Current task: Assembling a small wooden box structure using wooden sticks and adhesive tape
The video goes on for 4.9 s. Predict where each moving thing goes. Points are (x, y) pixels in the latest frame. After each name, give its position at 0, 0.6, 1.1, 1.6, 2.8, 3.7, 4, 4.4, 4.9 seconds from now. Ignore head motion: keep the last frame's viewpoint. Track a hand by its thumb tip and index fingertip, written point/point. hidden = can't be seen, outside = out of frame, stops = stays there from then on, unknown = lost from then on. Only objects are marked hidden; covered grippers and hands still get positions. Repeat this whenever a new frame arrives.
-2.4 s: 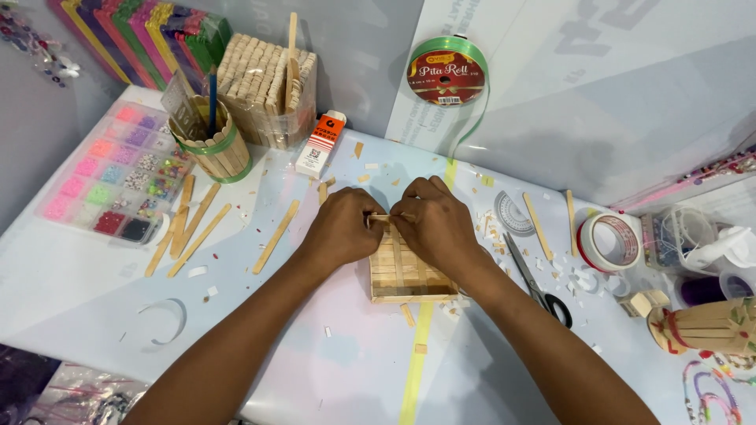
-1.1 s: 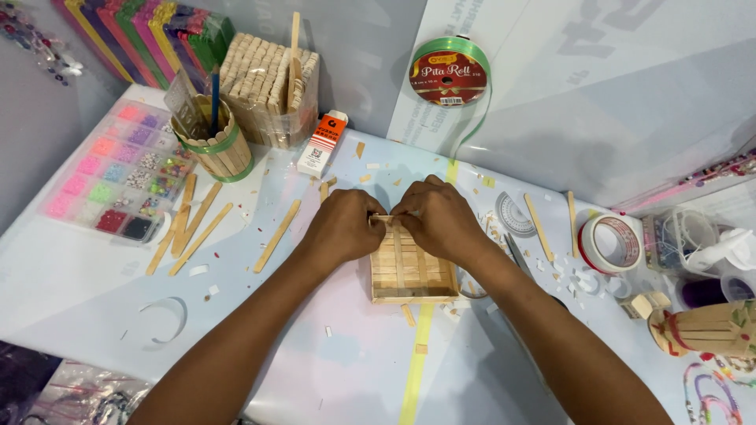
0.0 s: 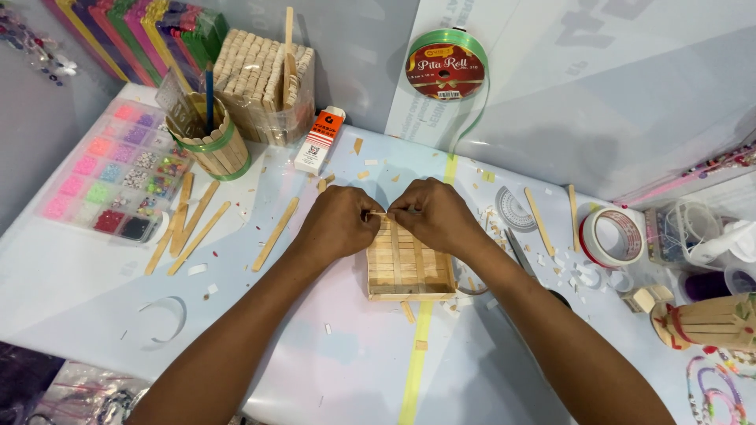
wooden stick box: (409, 257) (409, 258) (412, 240) (424, 236) (422, 233) (418, 233) (422, 237) (424, 236) (416, 242)
left hand: (372, 217)/(381, 215) (372, 220)/(380, 214) (382, 197)/(383, 168) (410, 218)/(416, 199) (397, 223)/(405, 201) (398, 229)/(406, 206) (400, 227)/(408, 207) (400, 227)/(408, 207) (402, 215)/(409, 199)
right hand: (395, 213)/(390, 210) (392, 221)/(389, 215) (422, 197)/(422, 194) (436, 188)/(432, 191) (430, 187)/(429, 184) (424, 186)/(418, 181) (427, 191)/(420, 183) (427, 190)/(421, 182) (429, 196)/(426, 182)

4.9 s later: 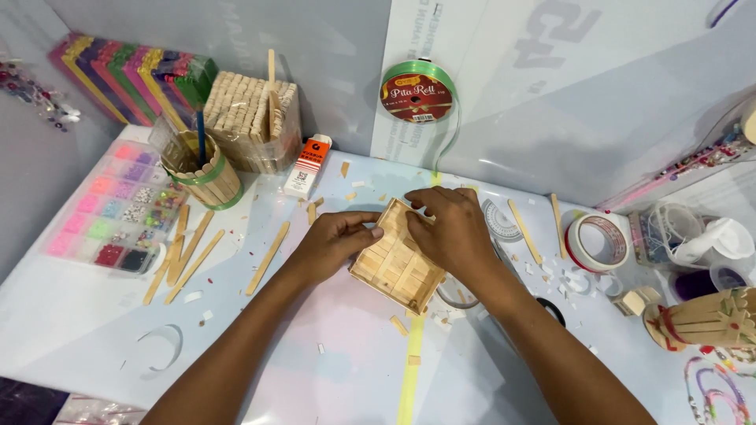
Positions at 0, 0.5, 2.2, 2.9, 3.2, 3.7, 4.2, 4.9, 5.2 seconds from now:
white glue bottle: (702, 246) (702, 246) (669, 201) (401, 217) (401, 217) (397, 217) (399, 219) (407, 221) (406, 220)
left hand: (384, 232)/(392, 217) (368, 235)/(373, 219) (371, 226)/(378, 214) (372, 231)/(380, 219) (370, 230)/(380, 222) (370, 230)/(381, 223) (370, 230)/(376, 234) (377, 243)/(383, 240) (379, 244)/(382, 235)
right hand: (411, 213)/(408, 199) (414, 227)/(419, 208) (675, 201)/(665, 178) (404, 225)/(397, 217) (405, 223)/(397, 214) (406, 222)/(396, 212) (408, 224)/(397, 214) (417, 225)/(402, 214) (417, 224)/(404, 213)

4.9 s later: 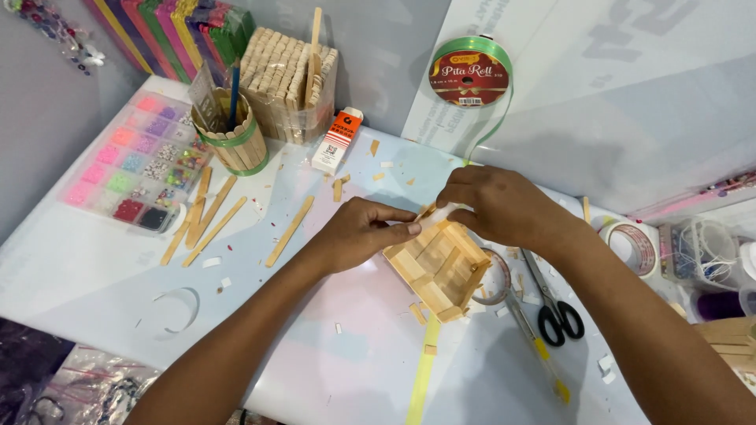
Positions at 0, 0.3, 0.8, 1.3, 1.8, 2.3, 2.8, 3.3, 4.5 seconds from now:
white glue bottle: (446, 211) (445, 210) (446, 211) (446, 211) (446, 211) (511, 194) (724, 233) (744, 257) (734, 258)
left hand: (415, 232)/(418, 228) (417, 232)/(417, 223) (424, 238)/(419, 225) (423, 235)/(416, 224) (422, 236)/(415, 225) (408, 232)/(411, 216) (411, 237)/(417, 222) (408, 233)/(415, 220) (419, 239)/(427, 214)
right hand: (453, 216)/(438, 203) (452, 215)/(440, 202) (453, 217)/(441, 205) (452, 216)/(442, 206) (452, 216)/(439, 204) (504, 211)/(500, 194) (709, 244)/(701, 232) (750, 259)/(743, 245) (513, 248)/(502, 235)

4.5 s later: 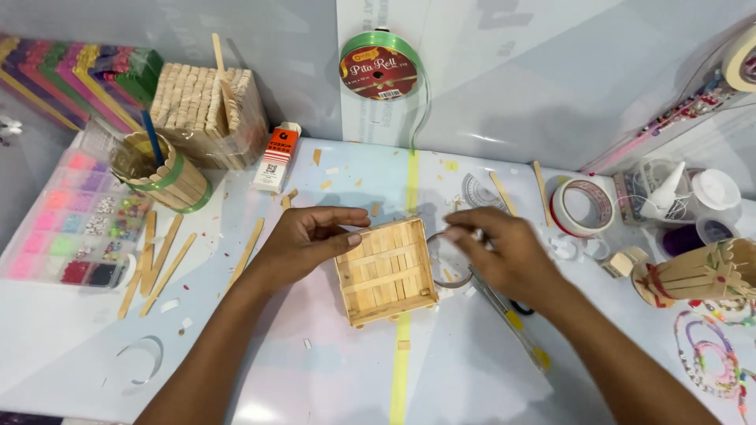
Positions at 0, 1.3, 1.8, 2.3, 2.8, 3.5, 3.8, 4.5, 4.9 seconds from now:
wooden stick box: (384, 272) (364, 213) (373, 222) (368, 225) (352, 265) (316, 249) (327, 261) (329, 263) (335, 265)
short wooden stick piece: (387, 313) (387, 313) (387, 313) (387, 313) (387, 313) (385, 308) (401, 298) (437, 273) (458, 259)
narrow wooden stick offcut: hidden (397, 300) (397, 300) (397, 300) hidden hidden hidden (428, 299) (426, 291)
left hand: (359, 241)/(367, 214) (387, 260)/(389, 260) (387, 269)/(387, 269) (378, 269)/(381, 266) (348, 232)/(344, 203) (307, 200)/(304, 193) (323, 213)/(323, 207) (328, 219)/(333, 208) (349, 216)/(348, 201)
right hand: (454, 231)/(443, 220) (417, 212)/(408, 211) (403, 225)/(400, 220) (401, 228)/(397, 226) (389, 257)/(379, 249) (394, 305)/(385, 289) (407, 299)/(401, 295) (420, 303)/(419, 299) (463, 259)/(458, 255)

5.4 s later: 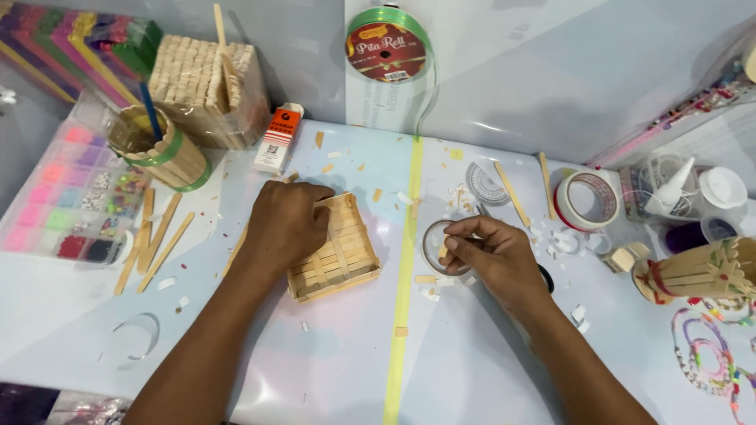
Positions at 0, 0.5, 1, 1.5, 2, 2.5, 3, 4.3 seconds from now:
thin tape roll: (449, 247) (449, 247) (449, 247) (449, 247) (446, 246) (449, 237) (437, 251) (427, 283)
short wooden stick piece: (444, 248) (348, 196) (346, 193) (356, 201) (370, 199) (378, 211) (410, 245) (431, 283)
left hand: (321, 212)/(330, 194) (321, 208)/(328, 200) (322, 211)/(329, 190) (350, 209)/(354, 212) (353, 211)/(360, 207) (369, 224)/(368, 214) (401, 250)/(399, 246) (421, 274)/(436, 264)
right hand: (450, 246)/(445, 236) (353, 197)/(349, 192) (350, 192)/(347, 187) (362, 201)/(358, 196) (451, 249)/(438, 251) (459, 263)/(452, 261) (462, 249)/(457, 235) (440, 281)/(435, 289)

